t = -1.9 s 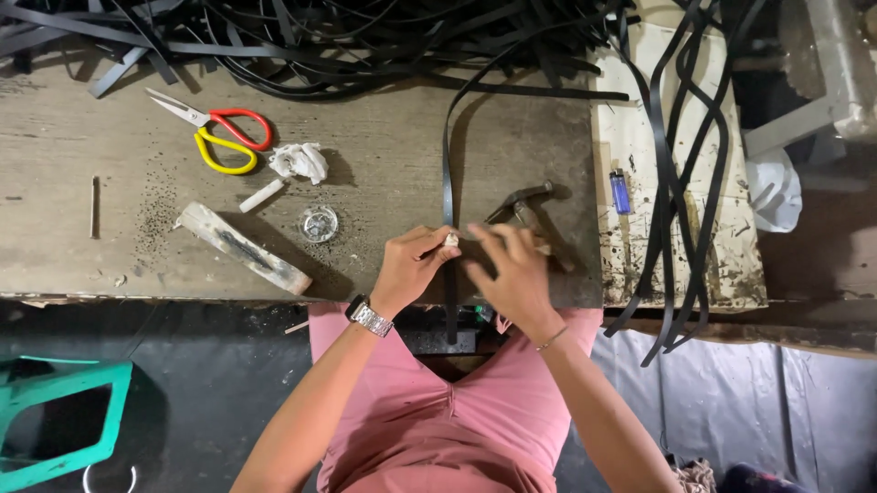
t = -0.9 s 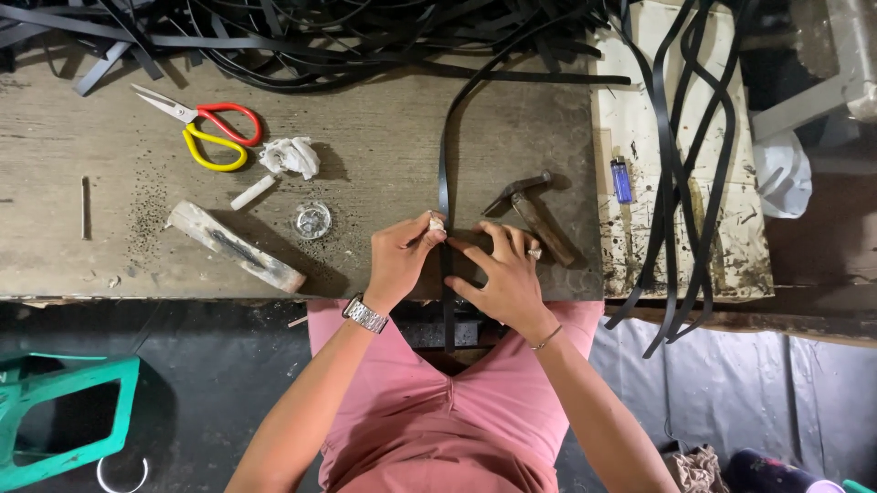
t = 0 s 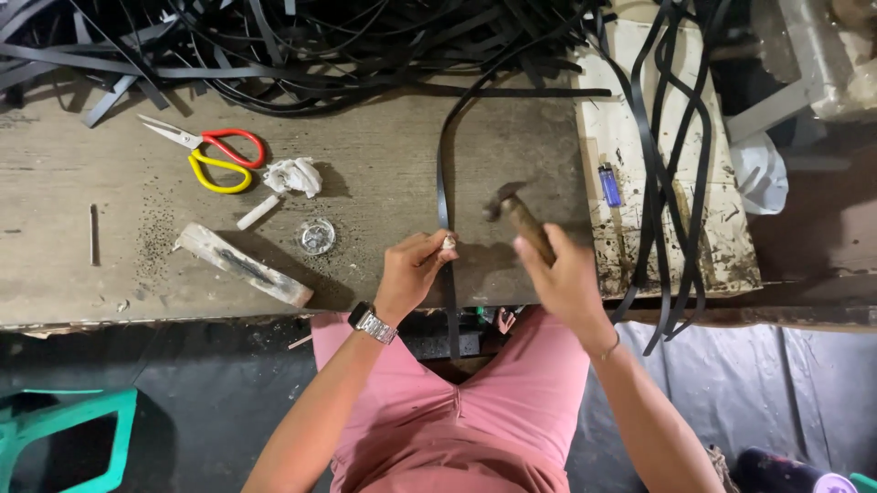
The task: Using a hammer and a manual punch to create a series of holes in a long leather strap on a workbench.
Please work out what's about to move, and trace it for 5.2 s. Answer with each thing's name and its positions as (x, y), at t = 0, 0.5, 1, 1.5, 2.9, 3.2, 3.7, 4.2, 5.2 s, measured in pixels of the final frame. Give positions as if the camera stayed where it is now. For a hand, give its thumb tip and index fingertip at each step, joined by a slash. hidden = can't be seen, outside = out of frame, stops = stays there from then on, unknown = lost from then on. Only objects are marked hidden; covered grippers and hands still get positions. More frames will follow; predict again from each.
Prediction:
wooden-handled hammer: (522, 220) (531, 245) (524, 217) (521, 217) (521, 217) (520, 217) (488, 250) (492, 244) (522, 213)
metal punch wrapped in white cloth: (448, 244) (450, 244) (448, 245) (436, 232) (437, 235) (445, 243) (448, 247) (448, 247) (426, 228)
left hand: (456, 252)/(450, 235) (456, 252)/(453, 238) (457, 251)/(452, 235) (447, 240)/(439, 222) (446, 243)/(440, 226) (455, 250)/(449, 234) (450, 253)/(447, 242) (455, 254)/(449, 242) (431, 232)/(427, 222)
right hand: (512, 251)/(525, 241) (519, 277)/(533, 263) (520, 235)/(534, 218) (448, 273)/(454, 241) (449, 284)/(457, 261) (522, 245)/(536, 226) (486, 278)/(501, 269) (494, 269)/(508, 263) (444, 286)/(447, 247)

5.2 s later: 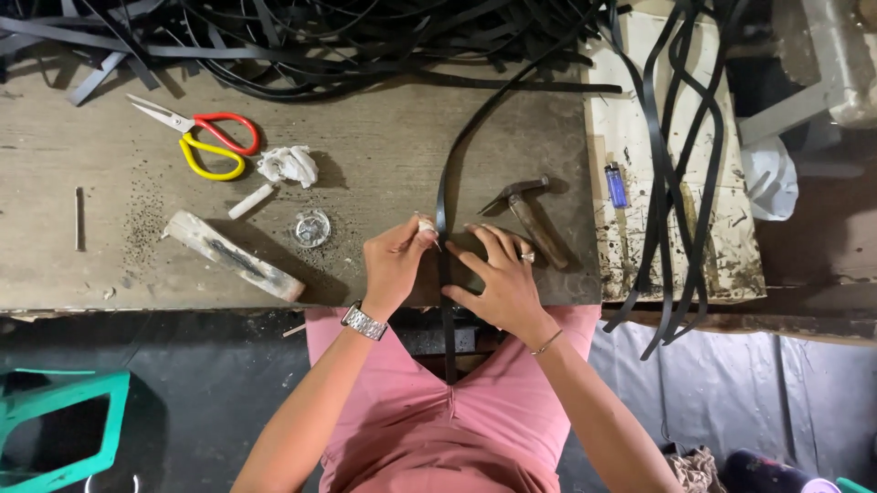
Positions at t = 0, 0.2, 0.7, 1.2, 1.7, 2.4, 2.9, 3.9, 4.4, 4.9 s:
wooden-handled hammer: (526, 215) (526, 215) (526, 215) (525, 213) (496, 249) (524, 217) stops
metal punch wrapped in white cloth: (426, 227) (430, 228) (434, 231) (446, 242) (450, 244) (448, 244) (443, 239) (424, 228) (432, 231) (437, 234)
left hand: (432, 231)/(427, 221) (438, 235)/(431, 219) (440, 238)/(433, 221) (454, 249)/(450, 231) (454, 252)/(451, 235) (454, 252)/(450, 234) (450, 247)/(445, 234) (432, 232)/(427, 217) (441, 239)/(433, 220) (445, 243)/(438, 224)
right hand: (443, 288)/(448, 248) (441, 290)/(448, 248) (441, 291)/(449, 251) (528, 239)/(549, 221) (495, 278)/(507, 268) (516, 240)/(536, 224) (439, 280)/(453, 245) (440, 300)/(447, 245) stops

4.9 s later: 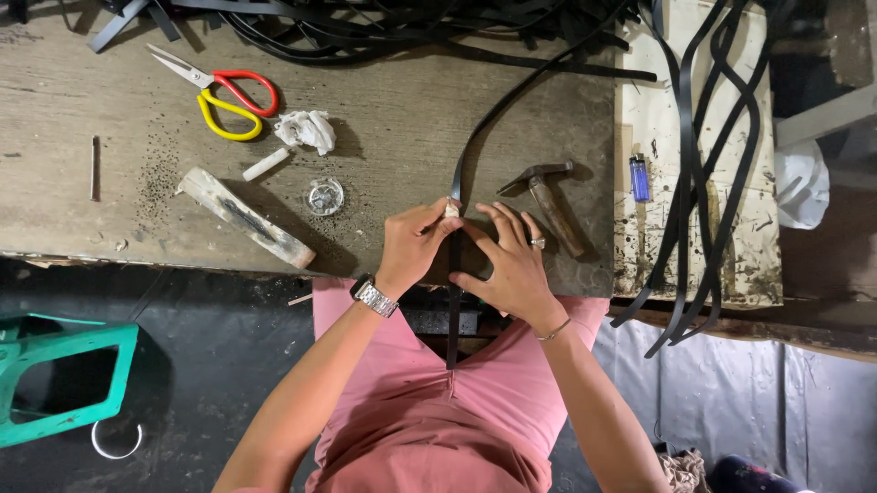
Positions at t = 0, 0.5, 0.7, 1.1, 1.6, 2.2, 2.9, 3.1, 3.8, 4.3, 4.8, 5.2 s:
wooden-handled hammer: (545, 197) (549, 195) (545, 207) (525, 220) (540, 205) (534, 204) (534, 204) (534, 204) (538, 198) (545, 224) (537, 198) (535, 201)
left hand: (459, 220)/(453, 200) (466, 228)/(462, 209) (467, 232)/(463, 212) (465, 234)/(463, 218) (466, 234)/(461, 215) (465, 225)/(456, 206) (448, 212)/(442, 196) (450, 214)/(444, 195) (463, 225)/(456, 203) (463, 226)/(461, 210) (463, 226)/(458, 206) (462, 223)/(456, 203)
right hand: (448, 280)/(463, 227) (555, 216)/(570, 207) (531, 234)/(548, 223) (515, 254)/(536, 232) (530, 231)/(551, 213) (448, 252)/(461, 216) (448, 262)/(463, 232) (448, 261)/(463, 231) (529, 221)/(543, 229) (532, 253)/(543, 246) (528, 215)/(547, 202) (454, 248)/(468, 210)

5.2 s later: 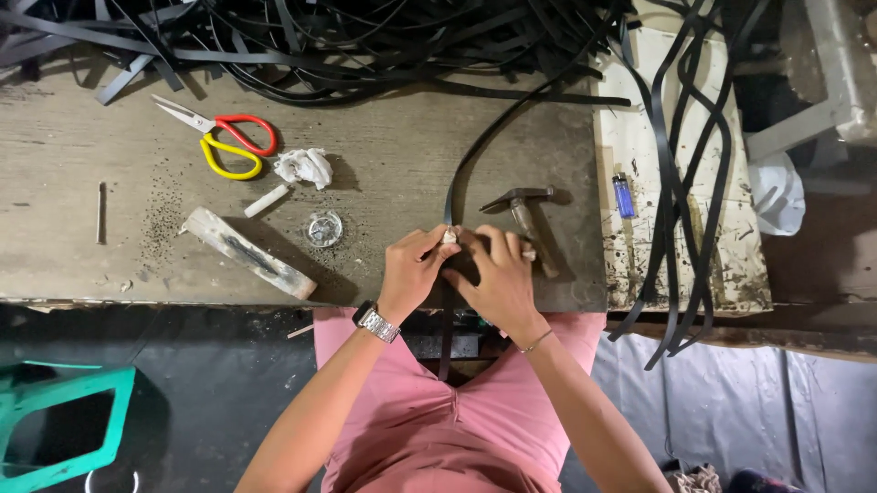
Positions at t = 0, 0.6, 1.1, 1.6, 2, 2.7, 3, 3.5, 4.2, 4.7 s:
wooden-handled hammer: (526, 223) (526, 223) (526, 223) (534, 215) (491, 233) (528, 215) stops
metal punch wrapped in white cloth: (449, 237) (434, 229) (443, 233) (450, 238) (450, 240) (449, 238) (448, 240) (429, 227) (432, 228) (434, 234)
left hand: (457, 247)/(451, 229) (440, 235)/(429, 218) (450, 242)/(445, 222) (457, 246)/(452, 228) (454, 248)/(451, 229) (456, 245)/(450, 228) (456, 248)/(449, 230) (437, 233)/(425, 216) (437, 235)/(426, 217) (443, 242)/(435, 223)
right hand: (451, 272)/(463, 234) (446, 285)/(452, 246) (446, 288)/(456, 252) (520, 239)/(534, 231) (492, 263)/(501, 258) (525, 237)/(540, 220) (443, 272)/(451, 241) (443, 287)/(446, 250) (440, 288)/(459, 265) (458, 273)/(468, 244)

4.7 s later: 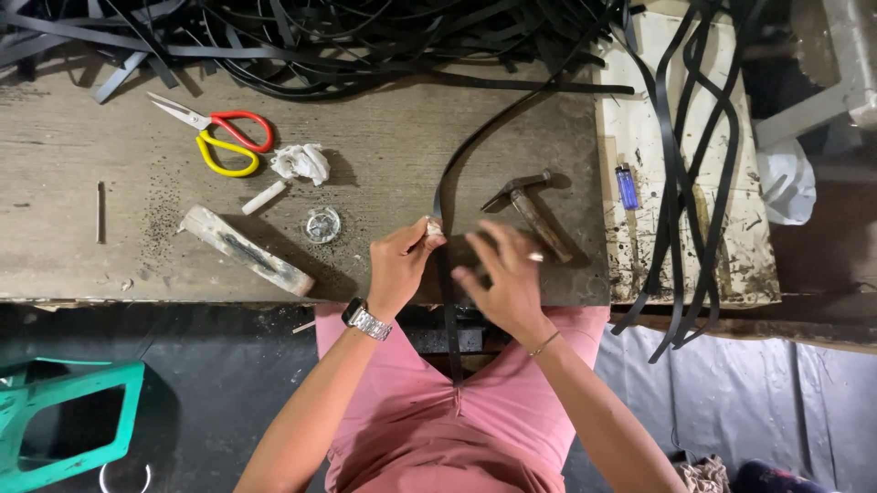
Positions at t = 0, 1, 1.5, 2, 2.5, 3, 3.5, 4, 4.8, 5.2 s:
wooden-handled hammer: (529, 211) (508, 239) (525, 213) (532, 209) (532, 209) (532, 209) (529, 208) (484, 230) (525, 208) (526, 211)
left hand: (442, 237)/(433, 218) (448, 244)/(445, 224) (449, 243)/(442, 222) (441, 234)/(435, 219) (428, 222)/(415, 207) (430, 223)/(417, 208) (449, 236)/(442, 216) (446, 239)/(441, 217) (447, 237)/(442, 217) (439, 228)/(432, 212)
right hand: (457, 268)/(467, 238) (510, 270)/(523, 269) (522, 233)/(538, 215) (440, 271)/(447, 234) (440, 279)/(445, 237) (440, 276)/(443, 237) (524, 236)/(549, 209) (481, 255)/(494, 244) (523, 228)/(541, 215) (434, 272)/(447, 234)

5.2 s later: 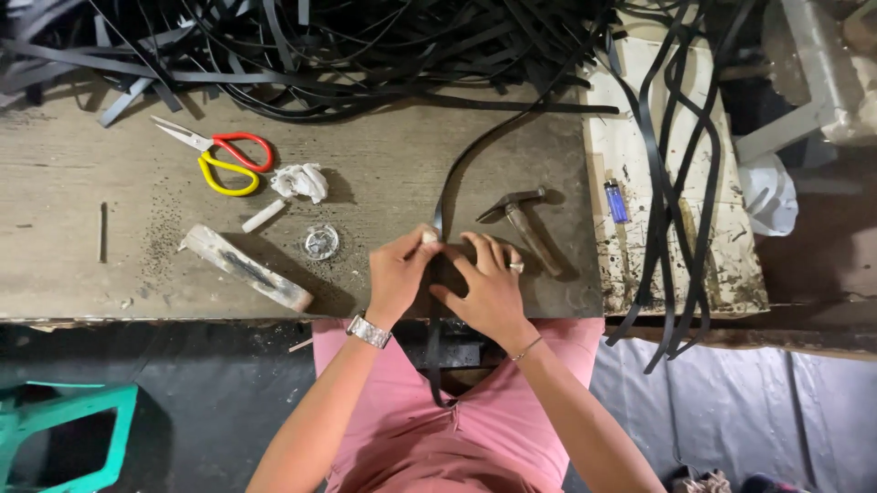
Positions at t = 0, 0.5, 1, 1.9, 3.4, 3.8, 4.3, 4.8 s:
metal punch wrapped in white cloth: (429, 237) (389, 279) (469, 315) (487, 327) (471, 343) (472, 342) (488, 319) (524, 264)
long black leather strap: (467, 148) (457, 165) stops
left hand: (436, 243)/(429, 227) (392, 282)/(394, 269) (456, 333)/(483, 320) (433, 339)/(443, 326) (451, 330)/(465, 313) (464, 328)/(478, 320) (452, 325)/(461, 301) (444, 347)/(431, 358)
right hand: (432, 286)/(444, 248) (484, 264)/(484, 245) (483, 347)/(479, 369) (489, 342)/(481, 359) (478, 358)/(470, 385) (469, 361)/(469, 378) (490, 341)/(488, 349) (522, 275)/(536, 277)

